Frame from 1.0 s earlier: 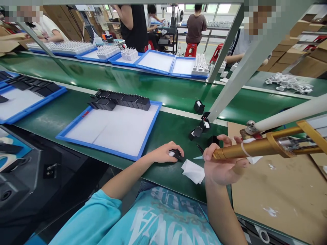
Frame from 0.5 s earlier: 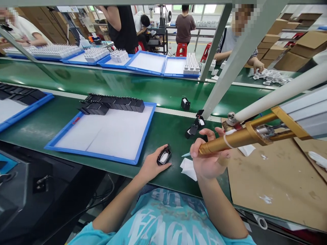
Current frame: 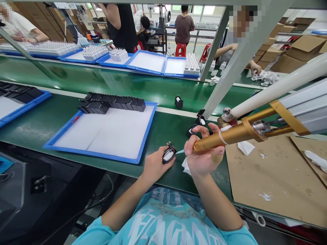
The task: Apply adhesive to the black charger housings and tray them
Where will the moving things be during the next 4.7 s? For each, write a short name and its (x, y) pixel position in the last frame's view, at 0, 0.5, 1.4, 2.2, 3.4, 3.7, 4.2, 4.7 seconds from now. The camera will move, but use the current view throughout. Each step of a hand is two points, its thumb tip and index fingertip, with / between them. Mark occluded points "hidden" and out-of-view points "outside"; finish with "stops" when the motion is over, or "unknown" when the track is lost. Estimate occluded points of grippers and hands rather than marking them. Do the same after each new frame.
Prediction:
gold adhesive dispenser gun: (239, 133) (241, 134) (239, 132) (254, 136) (251, 139) (242, 142) hidden hidden
black charger housing: (169, 154) (171, 157) (175, 153) (175, 149) (146, 134) (105, 108) (107, 109) (108, 109)
black charger housing: (179, 103) (179, 103) (179, 103) (179, 103) (179, 103) (179, 103) (160, 87) (144, 74)
left hand: (172, 157)/(168, 149) (176, 160)/(171, 151) (179, 158)/(178, 150) (175, 152)/(181, 143) (143, 128)/(145, 121) (116, 111)/(112, 104) (125, 87)/(118, 84) (145, 92)/(149, 80)
right hand: (223, 146)/(210, 126) (224, 146)/(211, 128) (229, 146)/(213, 125) (246, 149)/(231, 134) (248, 149)/(232, 132) (244, 145)/(231, 130) unknown

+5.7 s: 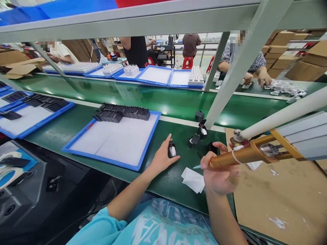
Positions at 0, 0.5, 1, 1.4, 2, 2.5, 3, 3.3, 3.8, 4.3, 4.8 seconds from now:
gold adhesive dispenser gun: (250, 152) (249, 151) (243, 151) (252, 153) (253, 153) (253, 155) (236, 151) (236, 152) (235, 152) (231, 153) (238, 150)
black charger housing: (172, 150) (165, 157) (169, 158) (168, 160) (168, 160) (167, 158) (171, 166) (170, 168) (168, 167) (175, 168) (170, 163)
black charger housing: (199, 116) (199, 116) (199, 116) (179, 112) (199, 130) (196, 131) stops
left hand: (179, 158)/(170, 134) (170, 163)/(168, 145) (172, 155)/(171, 138) (181, 118)/(183, 103) (197, 137)/(205, 118) (170, 168)/(173, 149) (178, 172)/(175, 160) (178, 174)/(175, 164) (176, 173)/(175, 162) (184, 174)/(182, 160) (176, 170)/(176, 159)
right hand: (238, 167)/(230, 145) (233, 163)/(226, 144) (227, 162)/(219, 141) (238, 165)/(228, 147) (240, 166)/(231, 148) (236, 165)/(228, 146) (219, 163)/(209, 140) (218, 162)/(207, 144) (219, 162)/(207, 142) (214, 165)/(199, 148) (229, 165)/(216, 141)

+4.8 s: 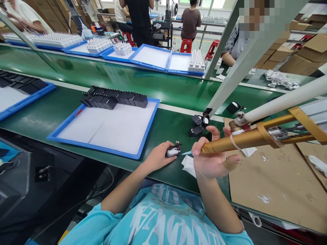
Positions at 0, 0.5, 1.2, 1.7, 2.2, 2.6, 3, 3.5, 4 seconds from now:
gold adhesive dispenser gun: (251, 139) (258, 141) (259, 141) (260, 142) (260, 142) (255, 144) (254, 141) (252, 142) (255, 143)
black charger housing: (173, 151) (175, 146) (174, 151) (175, 154) (166, 148) (137, 117) (108, 98) (117, 104) (117, 104)
black charger housing: (234, 108) (234, 108) (234, 108) (234, 108) (234, 108) (234, 108) (234, 108) (234, 108) (182, 103)
left hand: (176, 158)/(176, 148) (179, 149)/(181, 145) (177, 152)/(179, 147) (174, 155)/(175, 145) (163, 138)/(170, 134) (140, 119)/(135, 109) (118, 102)/(113, 93) (175, 99)/(181, 90) (175, 113)/(172, 108)
right hand: (240, 153)/(225, 130) (248, 155)/(235, 132) (249, 155)/(236, 135) (250, 155)/(236, 135) (248, 154)/(237, 134) (250, 154)/(236, 134) (245, 152)/(234, 134) (243, 154)/(234, 136) (246, 156)/(235, 138)

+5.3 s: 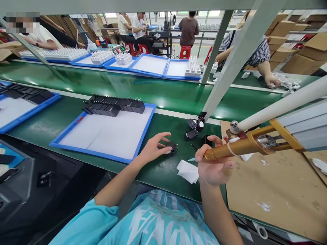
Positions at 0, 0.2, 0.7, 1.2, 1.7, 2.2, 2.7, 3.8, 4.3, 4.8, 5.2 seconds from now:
gold adhesive dispenser gun: (246, 145) (245, 146) (235, 142) (236, 145) (230, 144) (233, 144) (244, 144) (244, 146) (245, 146) (243, 146) (243, 147)
black charger housing: (169, 148) (167, 148) (170, 158) (170, 162) (172, 160) (175, 161) (172, 152) (175, 158) (177, 159) (156, 143) (126, 118)
left hand: (171, 147)/(171, 135) (167, 143)/(168, 141) (175, 163)/(172, 154) (176, 167)/(173, 158) (180, 165)/(178, 156) (181, 165)/(180, 156) (178, 159)/(179, 146) (177, 159)/(181, 156) (176, 163)/(180, 156) (156, 140)/(161, 133) (130, 117)/(129, 111)
right hand: (231, 160)/(224, 139) (231, 159)/(223, 139) (219, 155)/(211, 135) (219, 157)/(209, 138) (213, 157)/(205, 134) (220, 159)/(209, 135) (233, 158)/(222, 138) (235, 160)/(225, 140) (235, 159)/(225, 139) (233, 158)/(226, 139) (232, 157)/(225, 139)

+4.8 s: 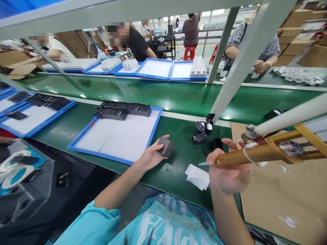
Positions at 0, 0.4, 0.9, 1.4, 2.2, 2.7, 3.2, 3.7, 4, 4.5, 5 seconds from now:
gold adhesive dispenser gun: (262, 152) (261, 154) (263, 153) (263, 152) (266, 150) (258, 156) (244, 160) (261, 159) (267, 155) stops
black charger housing: (165, 147) (137, 122) (148, 141) (129, 116) stops
black charger housing: (273, 115) (273, 115) (273, 115) (273, 115) (273, 115) (273, 115) (228, 94) (185, 135) (173, 153) (180, 156) (177, 159)
left hand: (164, 143)/(169, 137) (138, 121)/(138, 114) (144, 139)/(148, 117) (135, 118)/(132, 112) (202, 147)/(203, 133) (203, 109)/(203, 104) (217, 105)/(216, 102) (178, 142)/(174, 138) (178, 155)/(173, 152) (190, 157)/(188, 149) (181, 150)/(183, 145)
right hand: (250, 166)/(240, 144) (249, 164)/(239, 144) (249, 163)/(240, 144) (248, 163)/(240, 145) (249, 166)/(241, 145) (248, 171)/(233, 151) (249, 171)/(230, 160) (249, 172)/(236, 150) (250, 169)/(240, 147) (250, 168)/(239, 146) (249, 168)/(238, 149)

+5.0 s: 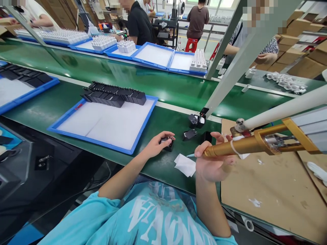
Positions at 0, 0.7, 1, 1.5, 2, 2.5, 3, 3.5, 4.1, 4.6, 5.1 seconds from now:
gold adhesive dispenser gun: (249, 144) (250, 144) (249, 144) (249, 144) (243, 144) (242, 143) (236, 141) (237, 141) (246, 144) stops
black charger housing: (167, 144) (168, 146) (171, 144) (170, 146) (173, 154) (170, 154) (173, 154) (173, 153) (171, 145) (176, 147) (174, 149)
left hand: (172, 140)/(174, 136) (171, 151)/(177, 143) (168, 147)/(174, 136) (165, 137)/(168, 138) (177, 161)/(175, 150) (176, 161)/(171, 153) (181, 160)/(178, 151) (179, 159)/(178, 151) (173, 147)/(179, 142) (175, 151)/(180, 142) (173, 153)/(178, 147)
right hand: (233, 156)/(225, 139) (233, 157)/(227, 138) (232, 156)/(227, 138) (232, 156)/(227, 138) (224, 154)/(216, 132) (224, 154)/(213, 131) (217, 152)/(209, 128) (224, 156)/(213, 130) (234, 159)/(226, 134) stops

